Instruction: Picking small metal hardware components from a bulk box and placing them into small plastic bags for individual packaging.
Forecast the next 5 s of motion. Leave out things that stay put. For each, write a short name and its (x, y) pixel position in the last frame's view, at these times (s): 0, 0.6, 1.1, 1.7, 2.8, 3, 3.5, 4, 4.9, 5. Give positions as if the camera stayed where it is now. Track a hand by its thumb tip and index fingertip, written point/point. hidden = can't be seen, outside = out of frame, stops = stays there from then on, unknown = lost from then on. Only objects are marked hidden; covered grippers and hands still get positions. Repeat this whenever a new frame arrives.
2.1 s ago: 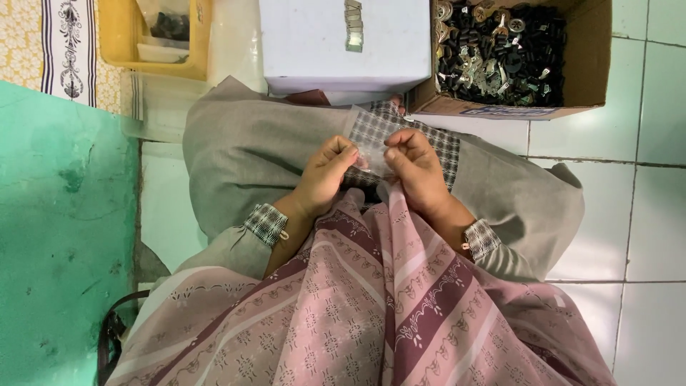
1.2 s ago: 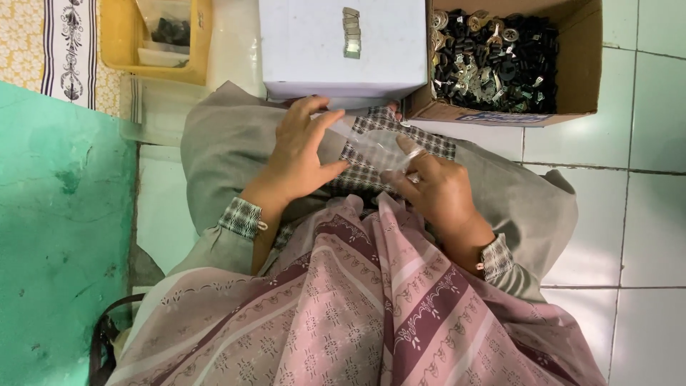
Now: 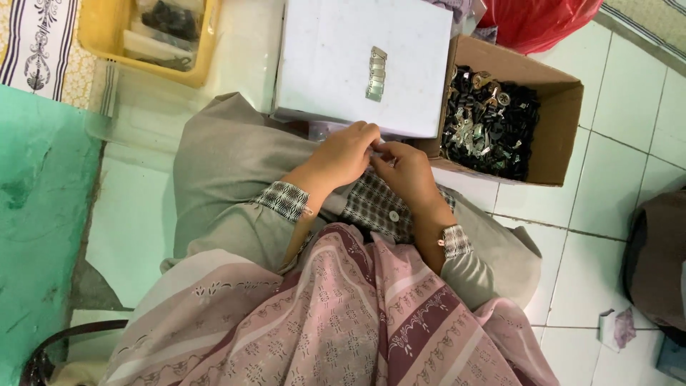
small clear plastic bag: (373, 148) (369, 145) (366, 149) (371, 148) (374, 147) (371, 147) (372, 146) (385, 161) (363, 192) (369, 199)
small silver metal clip: (373, 95) (373, 95) (373, 95) (373, 95) (373, 95) (373, 95) (373, 95) (373, 95) (386, 135) (378, 178)
left hand: (367, 147)/(376, 144) (354, 140)/(365, 140) (354, 141)/(364, 141) (358, 143)/(367, 140) (358, 142)/(370, 136) (358, 143)/(368, 136) (357, 141)/(369, 135) (360, 152)/(384, 144) (342, 183)/(363, 176) (348, 190)/(366, 184)
right hand: (373, 159)/(375, 150) (382, 115)/(382, 104) (370, 115)/(373, 104) (374, 120)/(377, 114) (395, 111)/(384, 108) (382, 112)/(368, 107) (394, 116)/(381, 116) (411, 118)/(406, 114) (395, 150)/(396, 142) (392, 190)/(388, 186)

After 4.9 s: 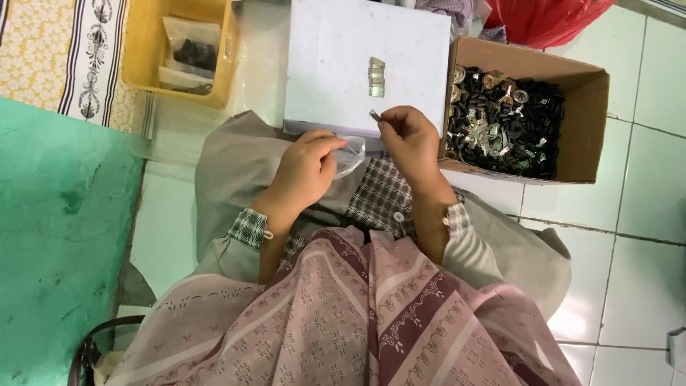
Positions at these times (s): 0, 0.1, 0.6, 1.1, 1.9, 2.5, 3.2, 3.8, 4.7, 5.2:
small clear plastic bag: (348, 157) (354, 163) (359, 178) (344, 161) (353, 143) (353, 155) (353, 177) (359, 173) (357, 142) (362, 142)
small silver metal clip: (375, 116) (364, 148) hidden hidden hidden hidden hidden hidden hidden hidden
small silver metal clip: (376, 92) (376, 92) (376, 92) (376, 92) (376, 92) (361, 95) hidden hidden hidden hidden
left hand: (329, 150)/(347, 142) (334, 155)/(351, 150) (352, 195)/(381, 191) (322, 158)/(342, 151) (332, 139)/(352, 131) (333, 153)/(352, 146) (339, 167)/(355, 164) (339, 164)/(362, 160) (338, 138)/(358, 132) (342, 139)/(360, 134)
right hand: (382, 126)/(382, 118) (374, 153)/(370, 148) (375, 210)/(368, 206) (390, 129)/(389, 126) (364, 97)/(369, 84) (372, 103)/(373, 101) (364, 166)/(367, 173) (360, 192)/(358, 185) (367, 68)/(372, 58) (371, 77)/(374, 72)

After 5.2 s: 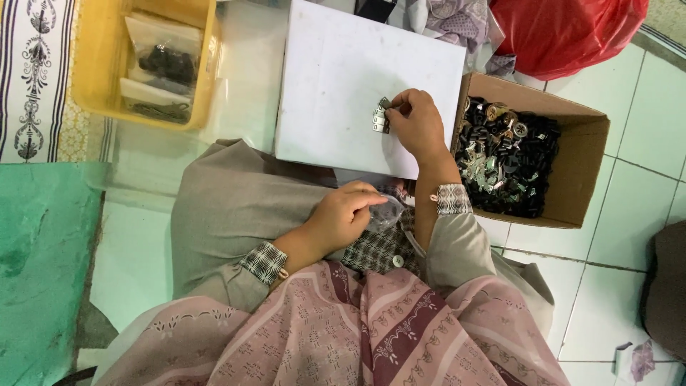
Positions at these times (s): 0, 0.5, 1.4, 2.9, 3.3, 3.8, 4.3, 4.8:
small clear plastic bag: (386, 210) (384, 209) (384, 205) (383, 205) (380, 205) (369, 210) (376, 200) (376, 197)
small silver metal clip: (379, 128) (379, 128) (379, 128) (379, 128) (379, 128) (379, 128) (379, 128) (390, 144)
left hand: (363, 203)/(385, 200) (362, 202)/(384, 198) (361, 197)/(384, 193) (359, 199)/(384, 193) (362, 198)/(384, 192) (362, 201)/(380, 196) (354, 191)/(378, 185) (354, 188)/(378, 180)
right hand: (391, 114)/(395, 107) (397, 119)/(396, 117) (390, 116)/(391, 112) (386, 136)/(387, 129) (408, 156)/(407, 148) (380, 213)/(374, 210) (388, 136)/(390, 126) (396, 152)/(394, 146)

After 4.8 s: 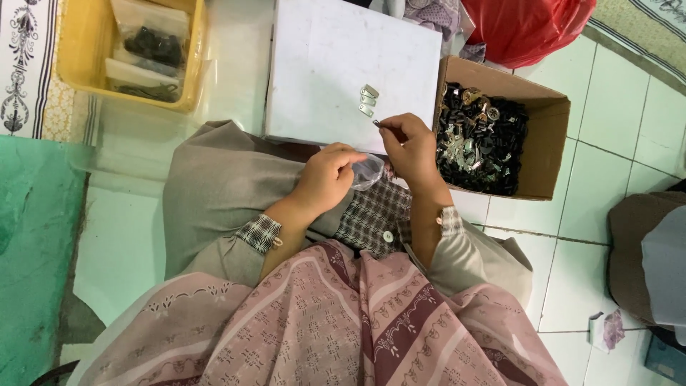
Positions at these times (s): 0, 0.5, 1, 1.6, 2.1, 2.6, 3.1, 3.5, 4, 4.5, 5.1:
small clear plastic bag: (367, 172) (370, 181) (366, 174) (361, 177) (384, 202) (373, 206) (369, 185) (372, 179) (371, 177) (367, 183) (375, 224)
small silver metal clip: (366, 110) (366, 110) (362, 108) (369, 162) hidden hidden hidden hidden hidden hidden hidden
small silver metal clip: (368, 101) (368, 101) (368, 101) (368, 101) (368, 101) (368, 101) (368, 101) (366, 99) (360, 112) (379, 135) (380, 138)
left hand: (346, 164)/(368, 155) (346, 178)/(370, 169) (345, 170)/(369, 162) (342, 167)/(361, 163) (351, 192)/(377, 186) (351, 202)/(373, 196) (351, 179)/(370, 174) (353, 174)/(376, 166) (351, 172)/(373, 164) (348, 178)/(369, 172) (361, 217)/(378, 215)
right hand: (384, 130)/(382, 125) (388, 146)/(387, 138) (364, 117)/(369, 109) (382, 169)/(375, 166) (433, 197)/(431, 194) (401, 174)/(398, 168) (381, 108)/(381, 97) (375, 104)/(377, 101) (372, 115)/(374, 114) (391, 149)/(391, 142) (388, 151)/(384, 139)

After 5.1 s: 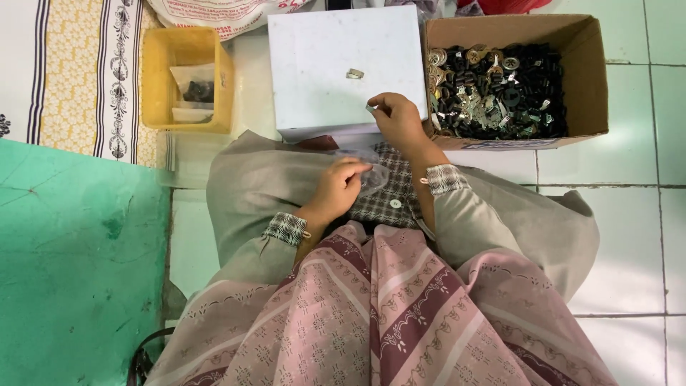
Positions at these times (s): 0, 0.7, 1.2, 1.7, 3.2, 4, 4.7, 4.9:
small clear plastic bag: (372, 177) (368, 164) stops
small silver metal clip: (372, 107) (370, 105) (367, 107) (363, 107) (360, 110) (363, 109) (357, 113) (358, 111)
left hand: (358, 174)/(372, 167) (352, 160)/(369, 150) (353, 161)/(369, 152) (354, 161)/(370, 151) (350, 160)/(367, 149) (350, 161)/(365, 152) stops
right hand: (376, 113)/(370, 104) (373, 108)/(371, 94) (373, 105)/(371, 101) (370, 104)/(369, 95) (358, 109)/(361, 101) (367, 106)/(365, 106) (355, 115)/(353, 108) (357, 113)/(355, 108)

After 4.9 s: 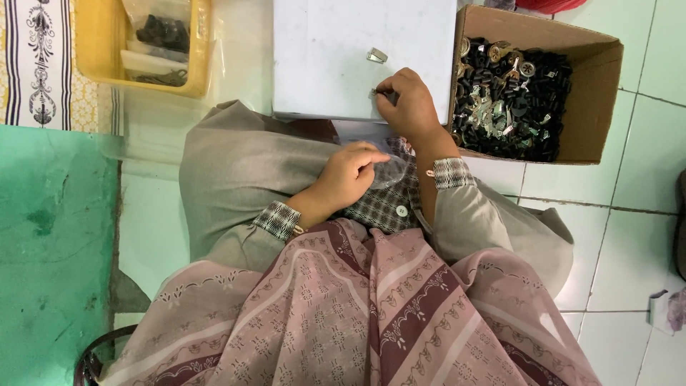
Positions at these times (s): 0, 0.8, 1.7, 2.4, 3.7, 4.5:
small clear plastic bag: (389, 169) (381, 158) (420, 195) (393, 192) (401, 190) (397, 179)
small silver metal clip: (377, 55) (377, 55) (377, 55) (394, 58) hidden hidden
left hand: (369, 167)/(387, 158) (362, 156)/(379, 146) (388, 182)/(422, 177) (366, 183)/(396, 176) (373, 182)/(403, 176) (374, 172)/(400, 164)
right hand: (381, 99)/(380, 92) (387, 89)/(387, 75) (471, 194)/(464, 198) (405, 67)/(403, 56) (417, 99)/(412, 93) (395, 70)/(395, 67)

